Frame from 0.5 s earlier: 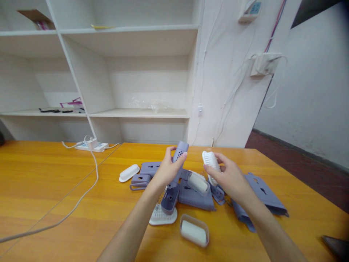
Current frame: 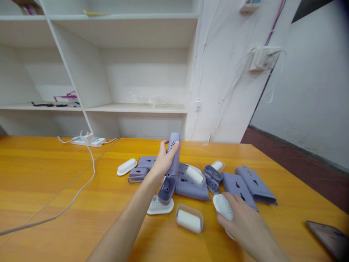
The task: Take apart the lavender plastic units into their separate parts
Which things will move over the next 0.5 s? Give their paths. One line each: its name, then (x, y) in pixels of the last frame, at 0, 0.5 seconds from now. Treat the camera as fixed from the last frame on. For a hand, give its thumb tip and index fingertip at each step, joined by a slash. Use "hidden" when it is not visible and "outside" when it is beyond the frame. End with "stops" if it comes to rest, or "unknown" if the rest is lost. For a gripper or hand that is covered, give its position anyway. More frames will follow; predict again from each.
lavender plastic holder with perforated end: (173, 154) (179, 159)
left hand: (179, 142)/(173, 141) (181, 144)/(181, 150)
right hand: (225, 210)/(222, 202) (206, 177)/(207, 171)

